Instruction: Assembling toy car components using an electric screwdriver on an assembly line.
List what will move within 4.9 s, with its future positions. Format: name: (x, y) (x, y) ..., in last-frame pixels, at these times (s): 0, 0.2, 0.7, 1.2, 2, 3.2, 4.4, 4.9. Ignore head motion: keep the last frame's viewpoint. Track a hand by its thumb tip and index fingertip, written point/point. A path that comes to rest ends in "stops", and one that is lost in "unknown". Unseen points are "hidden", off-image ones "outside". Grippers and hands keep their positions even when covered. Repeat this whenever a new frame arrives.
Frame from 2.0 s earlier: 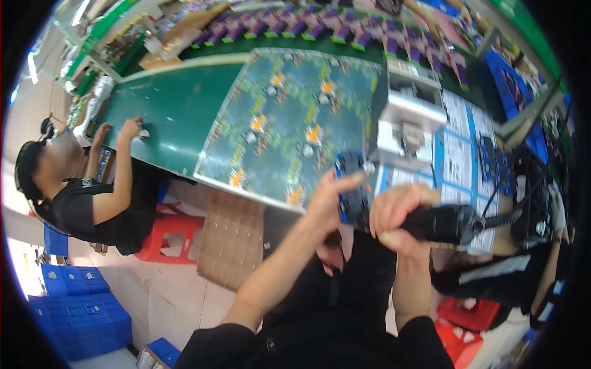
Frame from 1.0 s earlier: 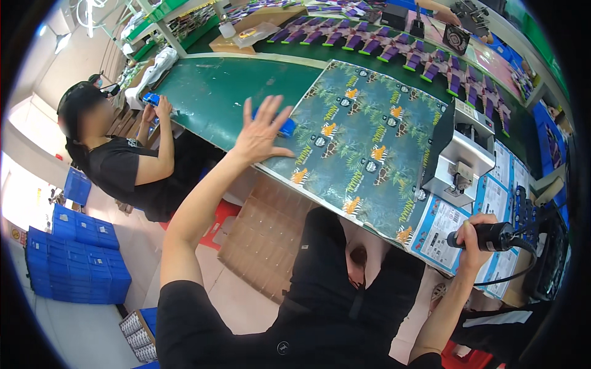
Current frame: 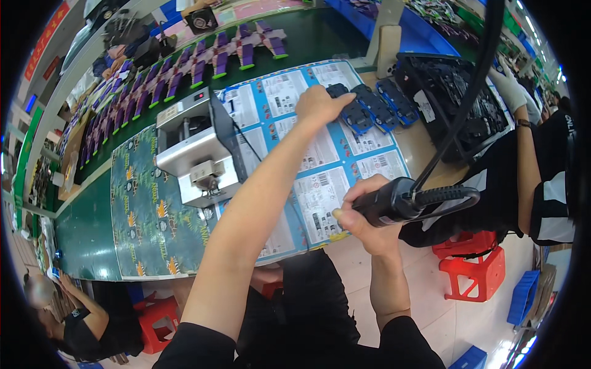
black electric screwdriver: (386, 203) (388, 201) (315, 217) (164, 162) (186, 249) (179, 247) (173, 167) (170, 222)
blue toy car: (350, 109) (346, 110) (180, 260) (196, 265) (205, 268) (204, 267) (193, 253) (195, 251)
left hand: (351, 102)/(325, 102) (352, 101)/(335, 95) (169, 235)/(180, 223) (195, 240)/(203, 233) (216, 244)/(218, 235) (215, 244)/(217, 234) (199, 240)/(195, 221) (204, 239)/(198, 223)
right hand: (332, 216)/(349, 196) (334, 217)/(350, 197) (308, 192)/(316, 163) (140, 169)/(152, 166) (165, 230)/(169, 217) (160, 233)/(163, 222) (144, 163)/(155, 158) (149, 205)/(160, 206)

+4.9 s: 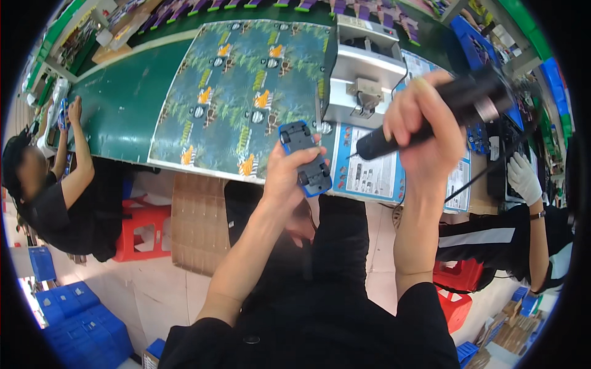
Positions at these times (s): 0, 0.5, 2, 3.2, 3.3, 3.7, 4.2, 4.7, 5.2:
black electric screwdriver: (434, 113) (412, 159) (441, 158) (471, 206) (471, 206) (494, 196) (420, 70) (439, 120) (406, 128)
blue toy car: (306, 159) (305, 159) (260, 125) hidden hidden hidden hidden hidden hidden
blue toy car: hidden hidden hidden (448, 114) (448, 115) (395, 143) (305, 158) (308, 161) (313, 165)
left hand: (312, 151)/(305, 134) (315, 152)/(306, 135) (287, 161)/(287, 117) (453, 121)/(435, 99) (455, 122)/(440, 100) (359, 123)/(359, 114) (311, 140)/(311, 137) (325, 150)/(321, 139) (331, 151)/(328, 143)
right hand: (424, 85)/(418, 93) (380, 149)/(382, 146) (428, 136)/(433, 139) (444, 202)/(453, 193) (443, 203)/(453, 194) (489, 178)/(492, 174) (380, 46)/(388, 52) (432, 89)/(425, 96) (394, 99)/(393, 99)

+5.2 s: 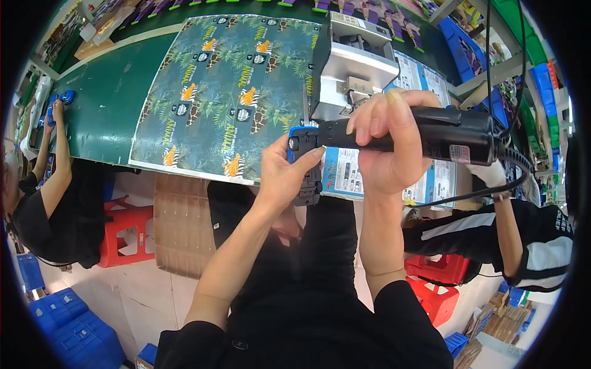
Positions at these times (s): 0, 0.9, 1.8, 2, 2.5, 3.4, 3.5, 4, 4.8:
black electric screwdriver: (411, 133) (424, 149) (435, 144) (412, 147) (400, 138) (407, 141) (400, 140) (382, 146) (393, 143)
blue toy car: (306, 165) (329, 164) (311, 149) (303, 148) (333, 147) (375, 162) (388, 155) (523, 132) (537, 150)
left hand: (323, 151)/(319, 142) (320, 149)/(316, 137) (304, 141)/(290, 115) (301, 142)/(288, 116) (290, 130)/(300, 122) (287, 136)/(291, 118) (291, 130)/(292, 109) (352, 91)/(342, 51) (303, 74)/(331, 59)
right hand: (400, 102)/(399, 103) (424, 127)/(417, 131) (429, 114)/(416, 114) (402, 131)/(390, 127) (313, 160)/(345, 149) (367, 130)/(377, 130) (358, 131)/(371, 130) (332, 148)/(356, 118) (347, 148)/(367, 125)

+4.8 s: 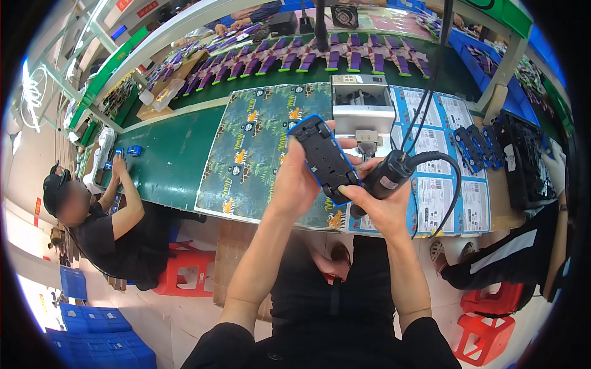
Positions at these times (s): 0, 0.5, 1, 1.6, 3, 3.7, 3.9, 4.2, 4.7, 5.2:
black electric screwdriver: (385, 179) (407, 183) (404, 182) (480, 200) (396, 113) (395, 174) (387, 182) (378, 184) (377, 196) (403, 112)
blue toy car: (325, 160) (307, 167) (143, 123) stops
blue toy car: (466, 149) (466, 149) (466, 149) (466, 149) (322, 214) (332, 215) (333, 217) (330, 215) (334, 220) (303, 188)
left hand: (291, 145)/(327, 122) (308, 181)/(300, 148) (202, 167)/(173, 158) (342, 229)/(343, 199) (330, 195)/(336, 196) (347, 199)/(346, 192) (349, 200)/(348, 195) (346, 198)/(346, 194) (349, 203)/(347, 196) (311, 182)/(305, 169)
right hand: (344, 189)/(361, 168) (393, 169)/(398, 164) (402, 161)/(403, 158) (470, 181)/(474, 177) (360, 102)/(368, 103) (391, 151)/(394, 141) (374, 165)/(377, 156) (338, 176)/(363, 169) (338, 190)/(359, 184) (374, 92)/(384, 92)

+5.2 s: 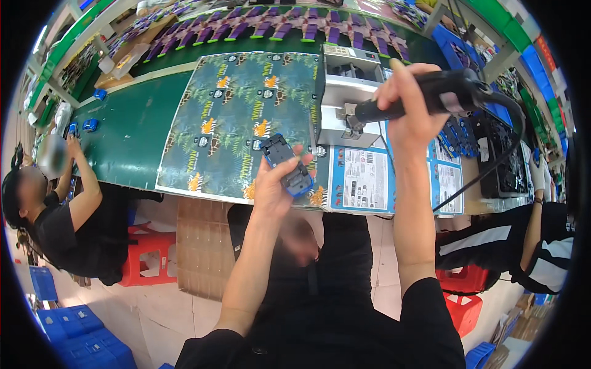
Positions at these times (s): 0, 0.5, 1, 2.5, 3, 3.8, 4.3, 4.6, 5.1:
black electric screwdriver: (420, 96) (398, 120) (396, 90) (372, 175) (410, 169) (411, 174) (406, 169) (435, 221) (454, 234)
blue toy car: (287, 165) (293, 170) (291, 170) (296, 165) (294, 168) (239, 152) (97, 142) stops
left hand: (293, 159)/(285, 144) (302, 163)/(287, 143) (302, 168)/(288, 146) (308, 161)/(300, 147) (252, 144)/(298, 138) (253, 178)/(246, 138) (199, 177)/(179, 155) (330, 190)/(333, 169) (450, 168)/(428, 146)
right hand: (394, 71)/(403, 72) (372, 104)/(376, 115) (365, 69)/(373, 84) (341, 176)/(347, 167) (389, 149)/(398, 151) (402, 153)/(408, 155) (388, 154)/(397, 154) (395, 218)/(408, 215) (431, 240)/(439, 228)

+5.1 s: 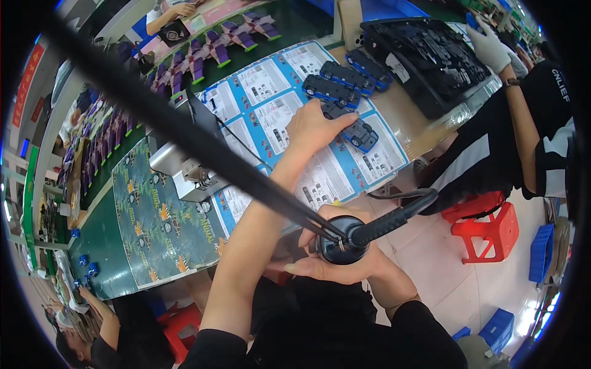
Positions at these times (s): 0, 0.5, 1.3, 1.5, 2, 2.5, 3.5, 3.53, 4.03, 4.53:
black electric screwdriver: (342, 240) (313, 206) (154, 153) (159, 210) (159, 231) (164, 230) (160, 172) (164, 190) (173, 245) (172, 251)
blue toy car: (351, 127) (172, 241) (184, 252) (190, 249) (191, 252) (194, 251) (181, 243) stops
left hand: (355, 121)/(321, 113) (169, 220)/(177, 211) (194, 230)/(197, 220) (200, 227)/(202, 217) (203, 227)/(204, 219) (206, 227)/(206, 218) (197, 227)/(188, 214) (197, 227)/(188, 214) (197, 225)/(188, 214) (195, 221)/(191, 214)
right hand: (293, 269)/(307, 247) (269, 226)/(286, 208) (136, 156)/(146, 153) (138, 193)/(146, 184) (143, 221)/(150, 215) (148, 220)/(157, 217) (142, 174)/(152, 171) (143, 183)/(153, 180) (160, 240)/(165, 232) (162, 254)/(171, 244)

